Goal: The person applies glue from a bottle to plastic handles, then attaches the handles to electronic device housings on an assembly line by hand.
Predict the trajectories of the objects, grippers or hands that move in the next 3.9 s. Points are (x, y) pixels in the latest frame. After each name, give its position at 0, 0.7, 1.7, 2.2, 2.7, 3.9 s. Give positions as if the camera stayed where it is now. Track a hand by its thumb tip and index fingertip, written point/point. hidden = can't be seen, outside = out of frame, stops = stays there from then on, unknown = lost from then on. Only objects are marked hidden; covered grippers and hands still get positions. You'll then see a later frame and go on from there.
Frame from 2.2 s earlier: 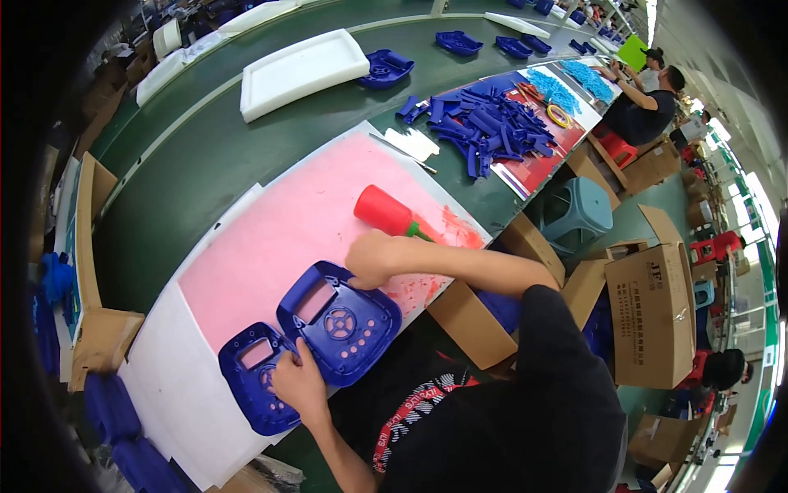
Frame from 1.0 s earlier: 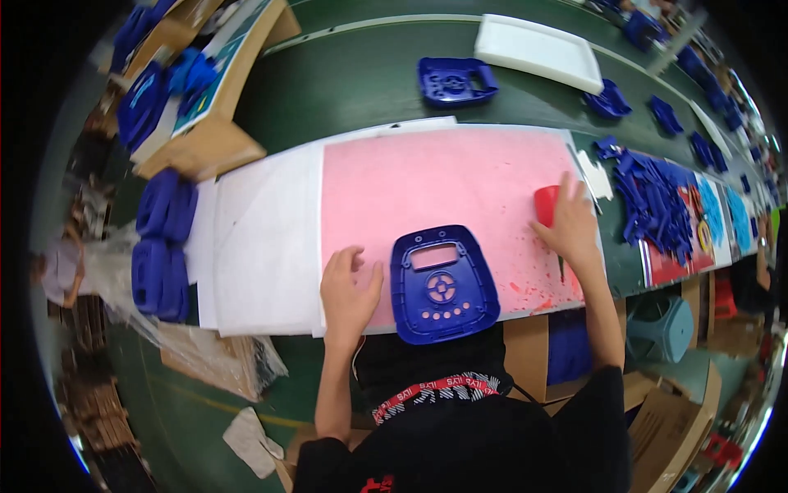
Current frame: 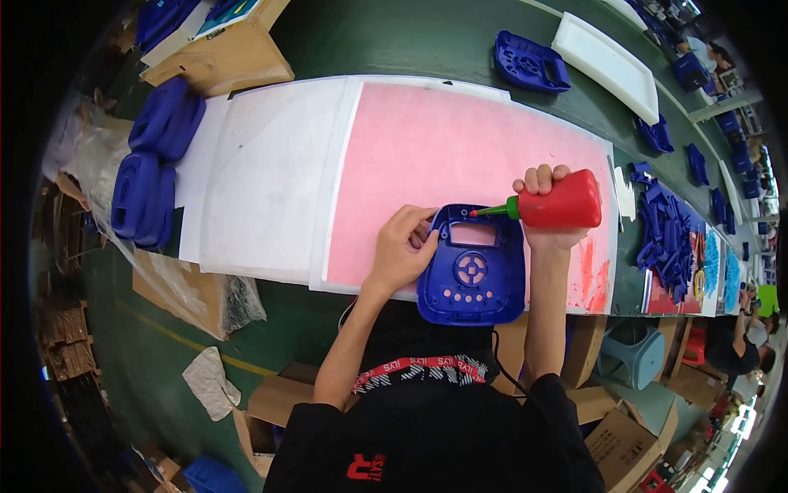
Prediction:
red glue bottle with green nozzle: (557, 203) (549, 212) (570, 202) (588, 186) (651, 206) (615, 233)
blue plastic housing shell: (134, 195) (134, 195) (134, 195) (134, 195) (134, 195) (242, 178)
left hand: (435, 233)/(437, 211) (435, 231)/(438, 212) (443, 231)/(444, 212) (435, 230)/(434, 212) (286, 195)/(285, 180) (260, 239)/(231, 186)
right hand: (600, 186)/(563, 178) (595, 190)/(549, 193) (582, 198)/(569, 182) (612, 205)/(589, 167) (658, 220)/(644, 192) (573, 199)/(569, 177)

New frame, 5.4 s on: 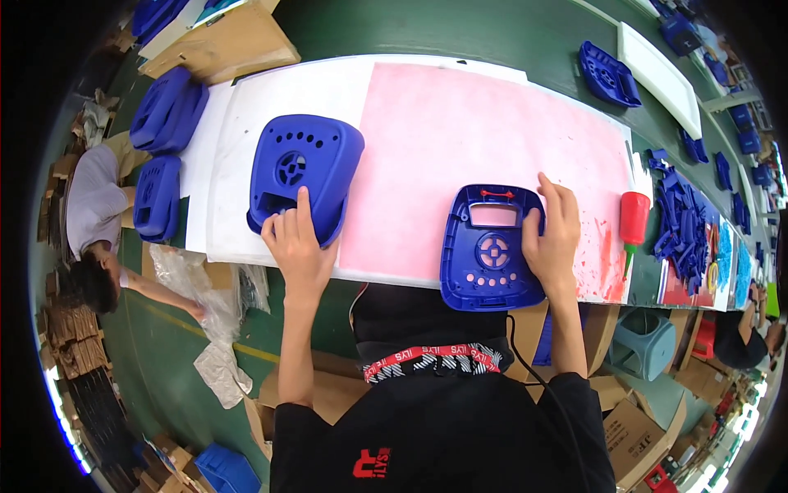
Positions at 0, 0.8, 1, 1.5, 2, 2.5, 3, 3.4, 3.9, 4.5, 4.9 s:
blue plastic housing shell: (302, 170) (348, 169) stops
blue plastic housing shell: (293, 222) (338, 227) stops
nested pair of blue housings: (158, 197) (158, 197) (152, 203) (207, 170) (265, 138) stops
nested pair of blue housings: (166, 108) (166, 108) (166, 108) (166, 108) (157, 113) (165, 114) (206, 121) (209, 121) (206, 128) stops
left hand: (336, 229)/(302, 186) (354, 222)/(327, 175) (186, 178)/(160, 181) (241, 192)/(199, 179) (181, 122)/(150, 108) (177, 144)/(159, 115) (217, 165)/(200, 122) (210, 188)/(196, 137) (411, 282)/(420, 254) (431, 245)/(430, 212) (438, 243)/(437, 215)
right hand: (536, 215)/(534, 190) (563, 240)/(560, 234) (582, 248)/(579, 239) (561, 254)/(559, 244) (566, 258)/(560, 252) (564, 262)/(557, 258) (564, 261)/(557, 259) (555, 268)/(553, 262) (573, 280)/(583, 255) (654, 239)/(662, 241) (666, 236)/(673, 243)

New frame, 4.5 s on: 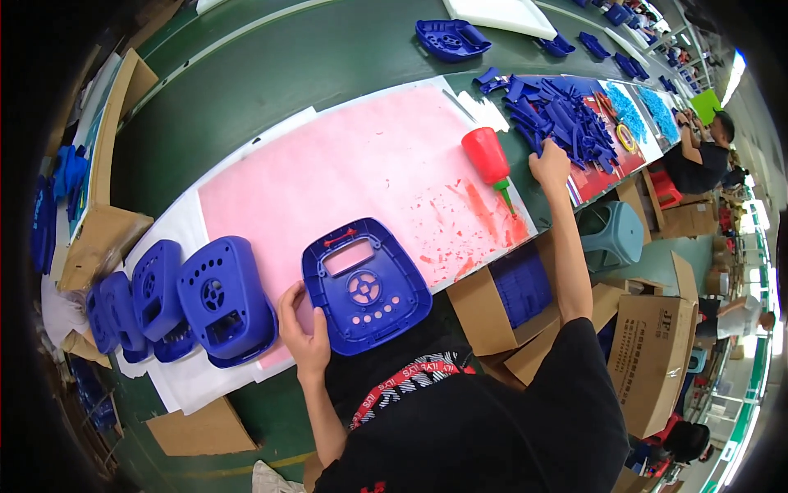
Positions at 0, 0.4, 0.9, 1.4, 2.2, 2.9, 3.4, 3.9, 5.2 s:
blue plastic housing shell: (364, 286) (368, 285) (367, 285) (367, 285) (360, 291) (347, 299) (346, 195) hidden (349, 43)
blue plastic housing shell: (222, 296) (222, 296) (222, 296) (222, 296) (222, 296) (222, 296) (222, 296) (222, 296) (296, 270)
blue plastic housing shell: (244, 343) (244, 343) (244, 343) (244, 343) (244, 343) (244, 343) (244, 343) (244, 343) (301, 317)
small blue plastic handle: hidden hidden (445, 218) (335, 267) (341, 241) (335, 239) (321, 156) hidden hidden
left hand: (316, 309)/(298, 285) (319, 305)/(303, 284) (355, 326)/(323, 275) (336, 281)/(324, 256) (330, 259)/(324, 239) (327, 263)/(323, 240) outside outside (324, 458)/(332, 464)
right hand: (533, 152)/(544, 147) (537, 142)/(550, 142) (435, 238)/(429, 220) (371, 275)/(342, 257) (365, 239)/(351, 229) (378, 256)/(349, 221) (388, 150)/(408, 162) (324, 81)/(323, 87) (361, 312)/(337, 305)

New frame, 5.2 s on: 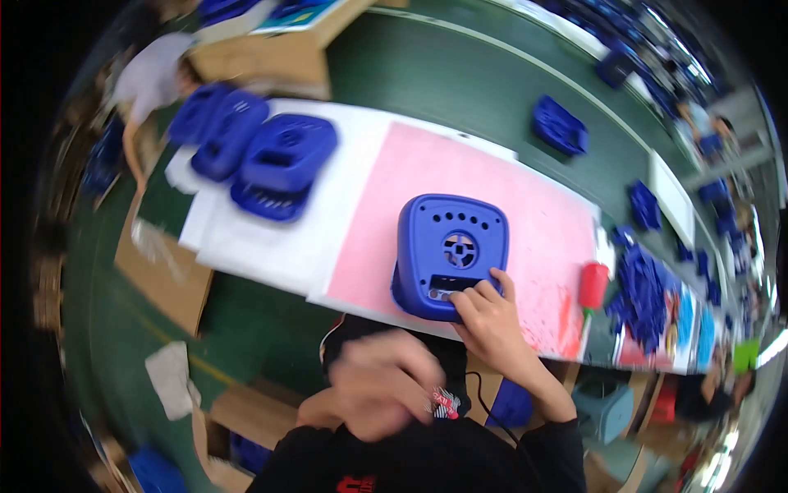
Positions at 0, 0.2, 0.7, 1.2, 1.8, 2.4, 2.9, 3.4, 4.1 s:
red glue bottle with green nozzle: (592, 287) (592, 287) (592, 287) (592, 287) (608, 289) (548, 274) (544, 276) (563, 299) (552, 290)
blue plastic housing shell: (456, 253) (477, 273) (496, 201) (495, 209) stops
blue plastic housing shell: (412, 283) (436, 299) (453, 299) (453, 302) (461, 311) stops
left hand: (414, 404)/(415, 415) (403, 234)/(411, 231) (431, 248)/(434, 216) (436, 246)/(442, 219) (442, 263)/(451, 249) stops
right hand: (461, 320)/(456, 301) (464, 345)/(463, 316) (516, 167)/(523, 158) (542, 241)/(573, 224) (597, 284)/(605, 283) (597, 276)/(566, 252) (589, 276)/(561, 257) (610, 299)/(580, 278) (592, 293)/(564, 269)

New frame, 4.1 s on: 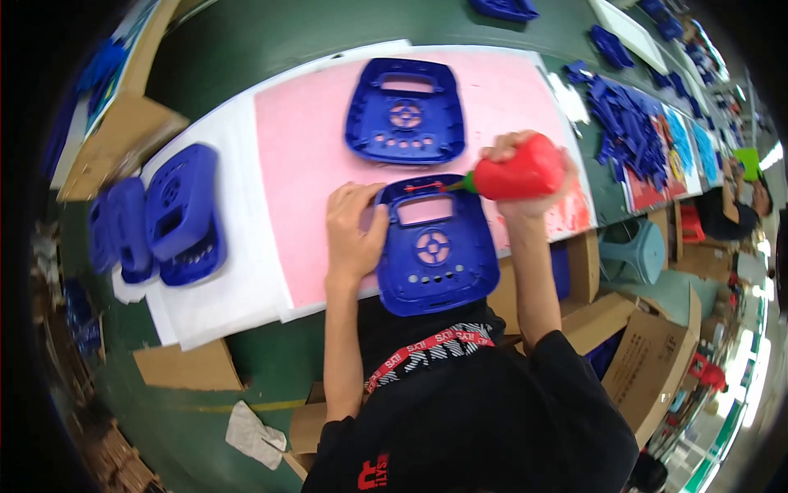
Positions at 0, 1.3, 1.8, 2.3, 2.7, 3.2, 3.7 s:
red glue bottle with green nozzle: (517, 171) (540, 154) stops
blue plastic housing shell: (433, 246) (414, 249) (436, 243) (426, 246) stops
small blue plastic handle: hidden hidden hidden (460, 155) (404, 190) (405, 198) (406, 192)
left hand: (382, 207)/(381, 187) (359, 216)/(355, 195) (398, 206)/(391, 190) (385, 208)/(380, 192) (389, 206)/(383, 192) (394, 212)/(388, 188) (395, 210)/(397, 188)
right hand: (568, 152)/(519, 140) (589, 138)/(592, 129) (601, 113)/(603, 100) (476, 170)/(461, 148) (430, 192)/(423, 174) (428, 202)/(421, 184) (425, 201)/(418, 183)

